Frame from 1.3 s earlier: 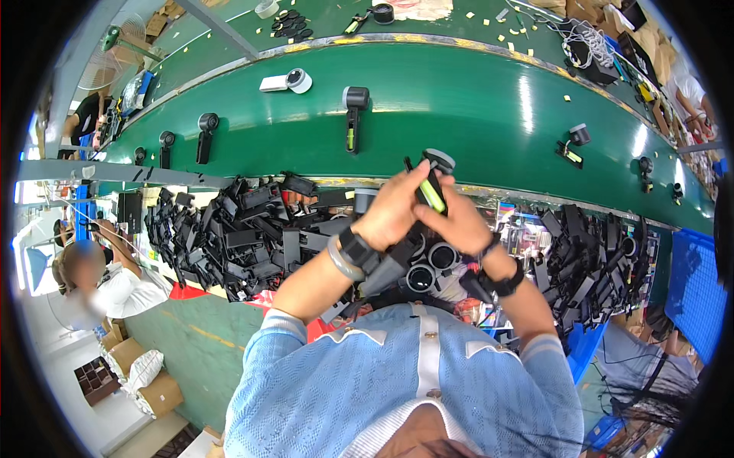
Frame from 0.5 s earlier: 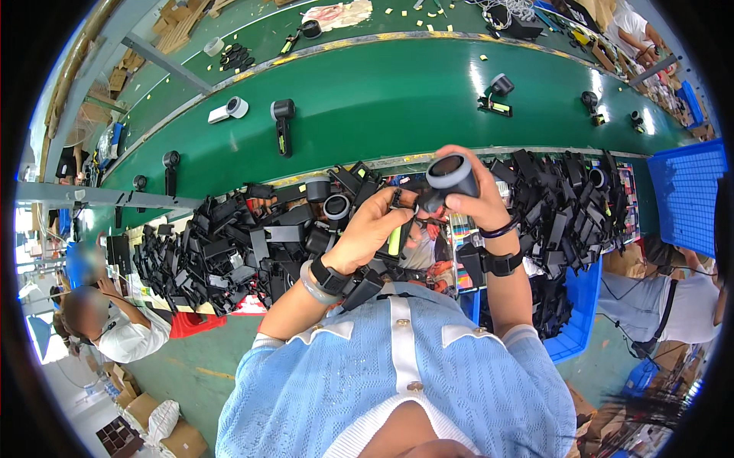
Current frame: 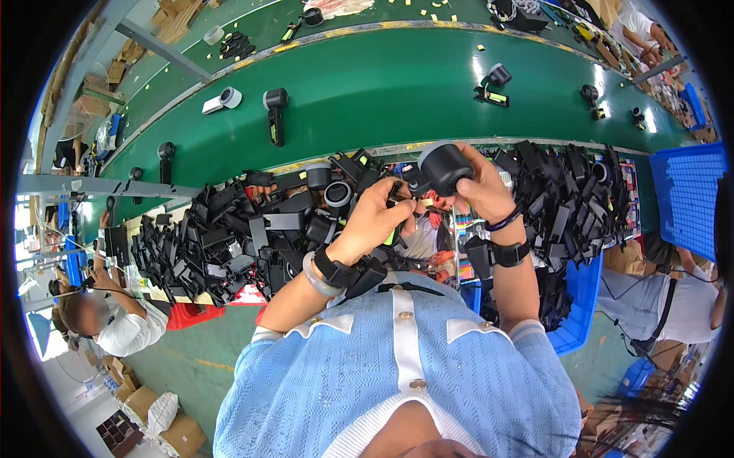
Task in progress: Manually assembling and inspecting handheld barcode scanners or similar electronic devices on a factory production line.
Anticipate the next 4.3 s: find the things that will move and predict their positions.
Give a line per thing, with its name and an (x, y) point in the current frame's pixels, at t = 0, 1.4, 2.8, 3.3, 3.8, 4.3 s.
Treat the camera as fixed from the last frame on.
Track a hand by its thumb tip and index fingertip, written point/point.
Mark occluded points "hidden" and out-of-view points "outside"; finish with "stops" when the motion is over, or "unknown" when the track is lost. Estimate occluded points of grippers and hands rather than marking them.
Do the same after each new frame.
black handheld fan: (424, 183) (405, 180) (376, 108) (360, 98) (333, 91) (333, 91)
black handheld fan: (494, 85) (494, 85) (494, 85) (494, 85) (418, 96) (415, 145)
black plastic handle cover: hidden hidden (394, 138) (373, 124) hidden hidden
left hand: (413, 201)/(415, 193) (392, 164)/(397, 164) (379, 115)/(369, 102) (362, 103)/(358, 101) (386, 99)/(403, 122) (408, 155)/(428, 155)
right hand: (460, 180)/(443, 152) (498, 212)/(507, 203) (412, 145)/(394, 151) (433, 118)/(444, 104) (412, 120)/(419, 126) (454, 158)/(423, 135)

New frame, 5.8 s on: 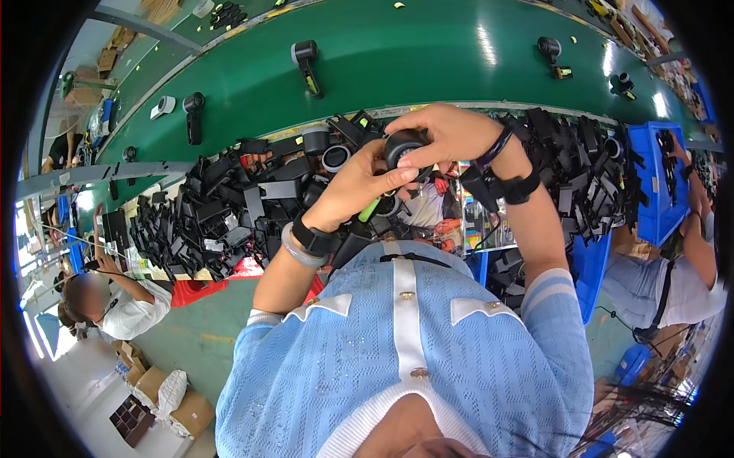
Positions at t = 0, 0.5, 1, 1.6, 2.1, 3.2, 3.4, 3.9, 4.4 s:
black handheld fan: (398, 166) (347, 155) (393, 132) (350, 123) (336, 115) (342, 55) (335, 81) stops
black handheld fan: (399, 179) (399, 179) (399, 179) (399, 179) hidden (396, 183) (409, 176) (449, 167) (432, 186)
black plastic handle cover: hidden hidden hidden (420, 158) (387, 149) (343, 91) hidden hidden hidden
left hand: (413, 170)/(406, 158) (330, 149)/(334, 142) (366, 138)/(365, 133) (348, 122)/(354, 114) (361, 131)/(353, 105) (341, 66)/(320, 65) (379, 75)/(372, 72) (420, 191)/(436, 174) (380, 147)/(424, 164)
right hand: (408, 169)/(395, 136) (538, 120)/(561, 108) (469, 165)/(482, 152) (430, 165)/(428, 152) (405, 159)/(395, 164) (403, 205)/(392, 168) (414, 197)/(406, 161) (441, 167)/(453, 127) (469, 165)/(449, 155)

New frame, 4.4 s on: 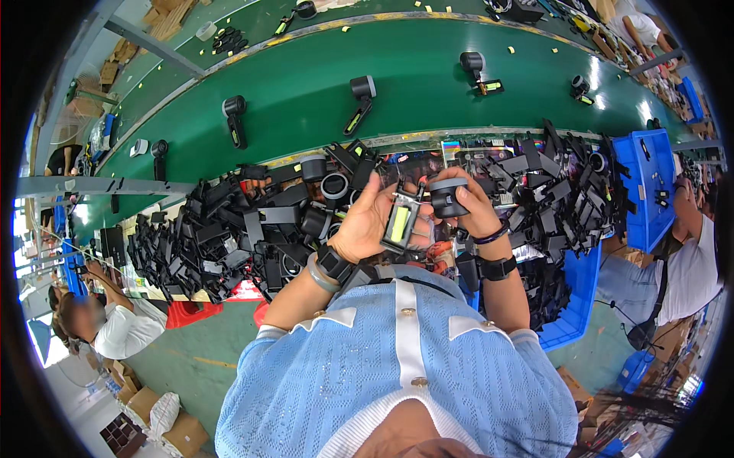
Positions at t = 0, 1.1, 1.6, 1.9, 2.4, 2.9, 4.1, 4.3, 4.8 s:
black handheld fan: (425, 207) (430, 189) (431, 193) (417, 200) (388, 187) (365, 181) (374, 162) (374, 175) (334, 100)
black plastic handle cover: hidden hidden hidden hidden (427, 194) (442, 186) (404, 187) (411, 195) (347, 127)
left hand: (377, 172)/(417, 187) (411, 197)/(414, 194) (425, 219)/(419, 211) (426, 197)/(428, 190) (388, 165)/(399, 168) (362, 157)/(374, 162) (382, 164)/(377, 135) (385, 186)/(379, 146) (342, 104)/(334, 95)
right hand: (460, 187)/(440, 179) (439, 205)/(449, 162) (437, 204)/(417, 171) (428, 174)/(414, 172) (425, 194)/(439, 183) (437, 172)/(437, 181) (412, 212)/(406, 197) (428, 212)/(422, 191) (409, 147)/(410, 133)

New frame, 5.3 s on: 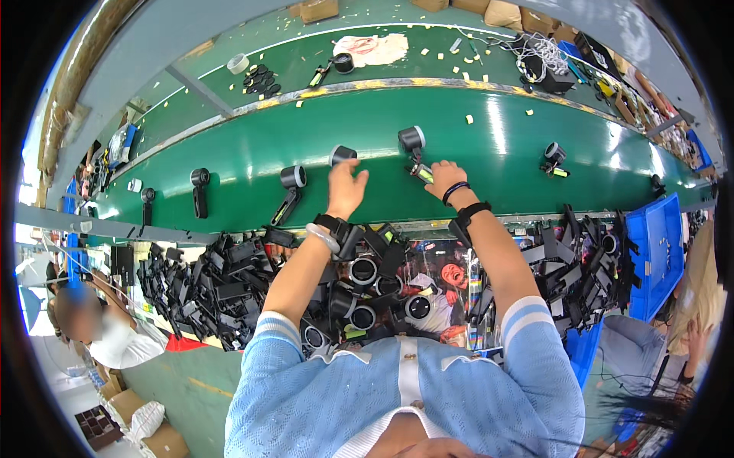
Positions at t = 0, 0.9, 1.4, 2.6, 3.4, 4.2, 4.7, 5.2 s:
black handheld fan: (342, 159) (274, 199) stops
black handheld fan: (415, 155) (440, 291) (459, 302) (445, 310) (408, 281) (398, 277) (403, 270) (411, 222)
black plastic handle cover: hidden hidden hidden hidden (454, 278) (414, 273) (419, 273) (423, 234)
left hand: (364, 173)/(355, 164) (427, 269)/(448, 270) (426, 276)/(428, 268) (443, 281)/(446, 277) (401, 244)/(408, 243) (387, 239)/(399, 240) (403, 247)/(396, 231) (412, 213)/(403, 198)
right hand: (431, 185)/(433, 168) (479, 267)/(450, 245) (466, 279)/(475, 232) (476, 289)/(472, 266) (451, 285)/(447, 267) (433, 294)/(426, 264) (440, 288)/(435, 272) (442, 239)/(427, 244)

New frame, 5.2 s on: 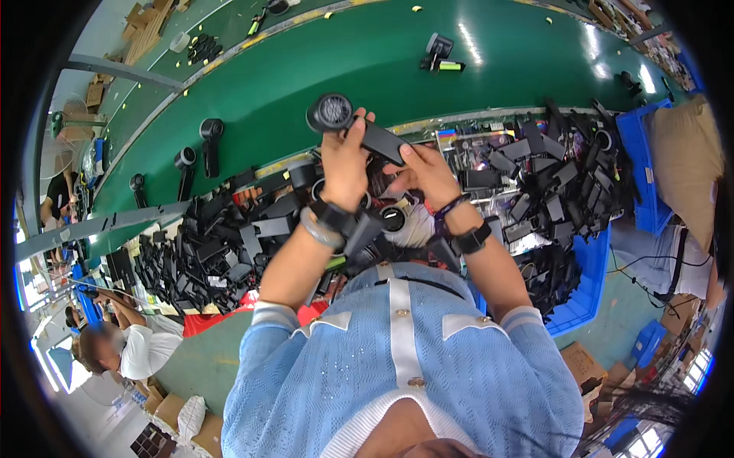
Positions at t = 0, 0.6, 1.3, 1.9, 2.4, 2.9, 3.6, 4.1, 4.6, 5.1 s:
black handheld fan: (353, 127) (309, 84) (260, 134) stops
black handheld fan: (440, 54) (424, 57) (373, 192) (398, 203) (398, 215) (418, 218) (385, 197) (365, 192) (364, 179) (320, 90)
black plastic handle cover: hidden hidden hidden hidden hidden hidden (439, 189) (397, 201) (403, 181) (342, 111)
left hand: (362, 122)/(352, 110) (342, 86)/(334, 86) (378, 162)/(411, 162) (387, 176)/(392, 168) (394, 192)/(394, 184) (432, 204)/(423, 184) (380, 161)/(392, 162) (383, 168)/(385, 159) (380, 171)/(369, 140) (332, 85)/(326, 90)
right hand: (406, 144)/(393, 155) (429, 87)/(435, 86) (441, 156)/(412, 135) (427, 175)/(437, 121) (425, 188)/(426, 130) (430, 187)/(417, 158) (451, 196)/(446, 179) (429, 214)/(423, 176) (426, 186)/(409, 186) (395, 246)/(383, 210)

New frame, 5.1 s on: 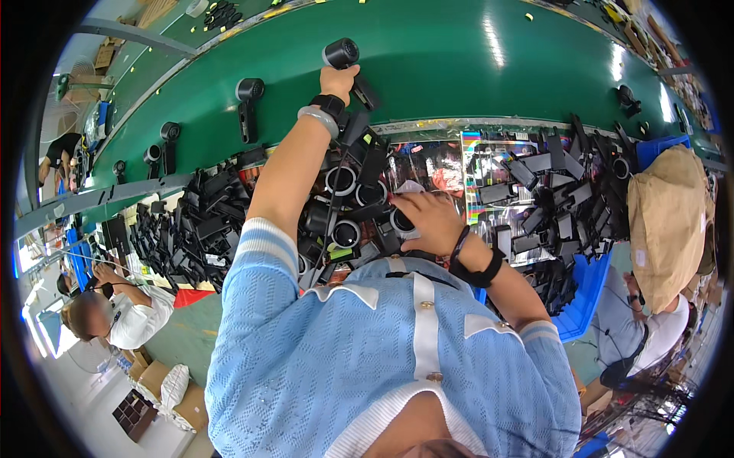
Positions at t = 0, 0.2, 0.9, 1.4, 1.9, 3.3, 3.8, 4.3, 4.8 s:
black handheld fan: (349, 69) (354, 67) (270, 117) stops
black handheld fan: (404, 221) (411, 218) (442, 228) (442, 222) (448, 213) (441, 224) (443, 206) (439, 203) (428, 204)
left hand: (359, 65)/(352, 69) (366, 70)/(346, 67) (401, 187)/(432, 208) (403, 188)/(444, 201) (432, 227)/(440, 187) (419, 231)/(435, 209) (417, 209)/(421, 202) (419, 214)/(419, 210) (424, 225)/(416, 208)
right hand: (405, 238)/(397, 201) (412, 236)/(405, 200) (464, 232)/(455, 186) (489, 201)/(467, 178) (500, 208)/(468, 175) (481, 213)/(460, 189) (450, 219)/(461, 183) (444, 218)/(461, 170) (423, 213)/(422, 173)

